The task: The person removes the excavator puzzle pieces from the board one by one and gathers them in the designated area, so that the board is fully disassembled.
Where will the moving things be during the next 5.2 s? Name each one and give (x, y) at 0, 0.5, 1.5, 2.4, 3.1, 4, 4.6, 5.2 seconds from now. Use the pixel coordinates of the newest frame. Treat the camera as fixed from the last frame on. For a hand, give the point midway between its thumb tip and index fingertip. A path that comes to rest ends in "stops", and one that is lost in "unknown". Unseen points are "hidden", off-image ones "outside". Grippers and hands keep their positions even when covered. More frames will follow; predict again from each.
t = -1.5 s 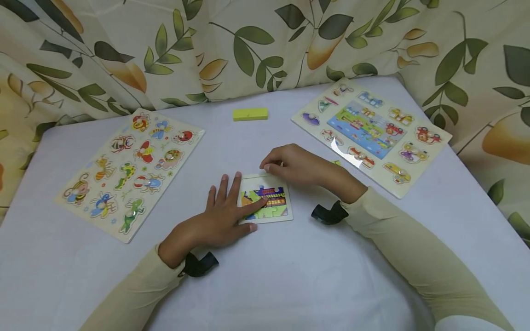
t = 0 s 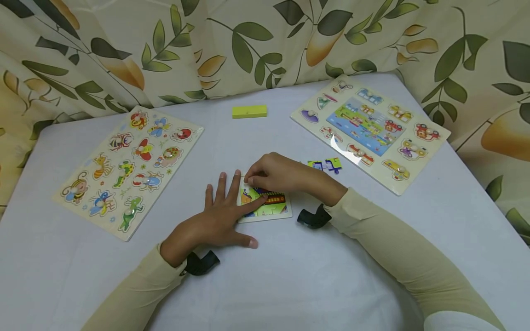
green and orange jigsaw piece: (248, 195) (248, 195) (247, 197) (247, 196) (252, 192) (273, 188) (288, 186) (298, 188)
right hand: (257, 183) (256, 184) (253, 190) (252, 190) (258, 184) (279, 180) (293, 180) (304, 181)

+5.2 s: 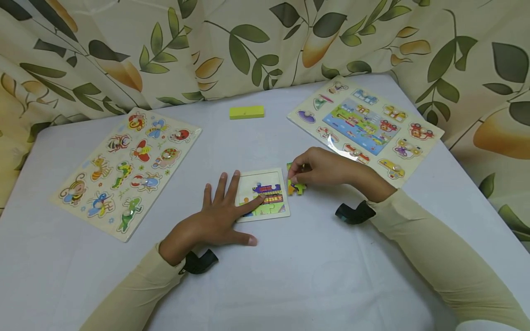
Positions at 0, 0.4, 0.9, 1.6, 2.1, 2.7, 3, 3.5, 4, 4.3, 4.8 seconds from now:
right hand: (301, 181) (303, 183) (304, 184) (305, 181) (302, 177) (296, 174) (291, 173) (280, 174) (270, 177) (268, 180) (267, 182)

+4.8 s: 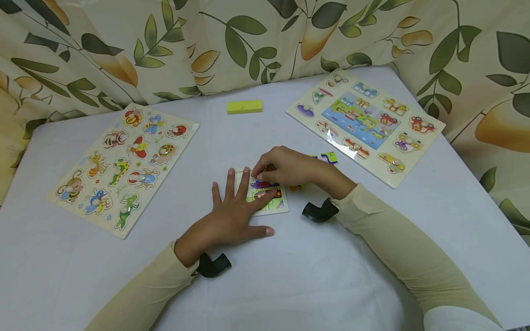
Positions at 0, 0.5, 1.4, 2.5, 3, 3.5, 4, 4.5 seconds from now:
purple and orange jigsaw piece: (258, 188) (259, 187) (260, 188) (268, 181) (275, 177) (287, 174) (297, 173) (311, 176)
right hand: (265, 178) (266, 178) (264, 182) (269, 173) (280, 171) (293, 167) (304, 168) (317, 168)

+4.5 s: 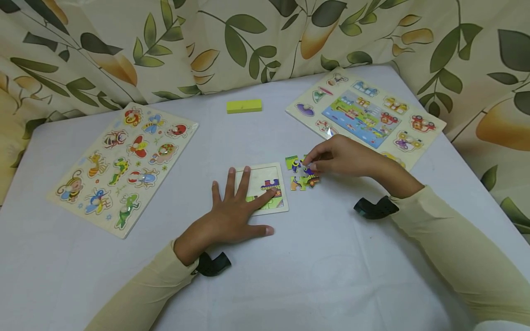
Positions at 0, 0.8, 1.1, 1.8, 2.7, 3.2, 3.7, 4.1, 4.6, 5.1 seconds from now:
purple and orange jigsaw piece: (311, 176) (318, 182) stops
right hand: (317, 167) (324, 173) (324, 172) (321, 168) (304, 158) (294, 164) (287, 169) (282, 173) (275, 174) (271, 176)

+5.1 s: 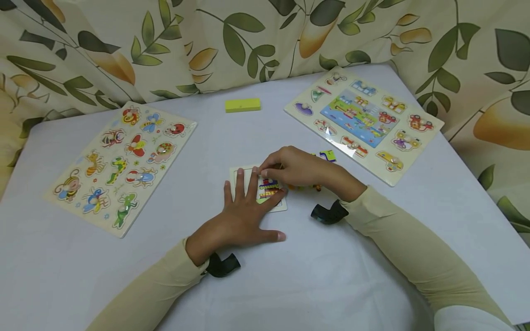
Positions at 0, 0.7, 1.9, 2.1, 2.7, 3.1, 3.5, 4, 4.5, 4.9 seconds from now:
purple and red striped jigsaw piece: (269, 184) (269, 184) (276, 177) (282, 174) (293, 172) (301, 171) (311, 173) (317, 173) (327, 174) (332, 175)
right hand: (270, 175) (273, 179) (283, 173) (286, 170) (298, 167) (307, 167) (316, 165) (323, 165) (334, 167) (337, 171)

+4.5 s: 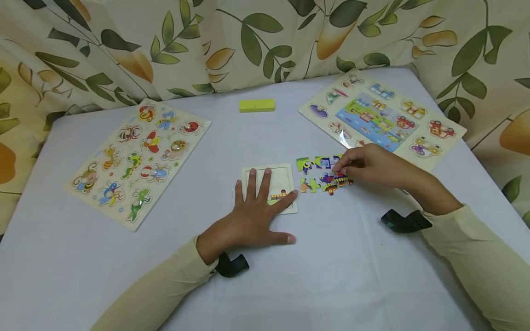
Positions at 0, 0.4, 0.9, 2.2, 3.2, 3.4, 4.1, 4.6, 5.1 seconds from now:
right hand: (348, 172) (351, 176) (353, 175) (338, 169) (300, 177) (292, 178) (273, 185) (266, 191) (264, 193)

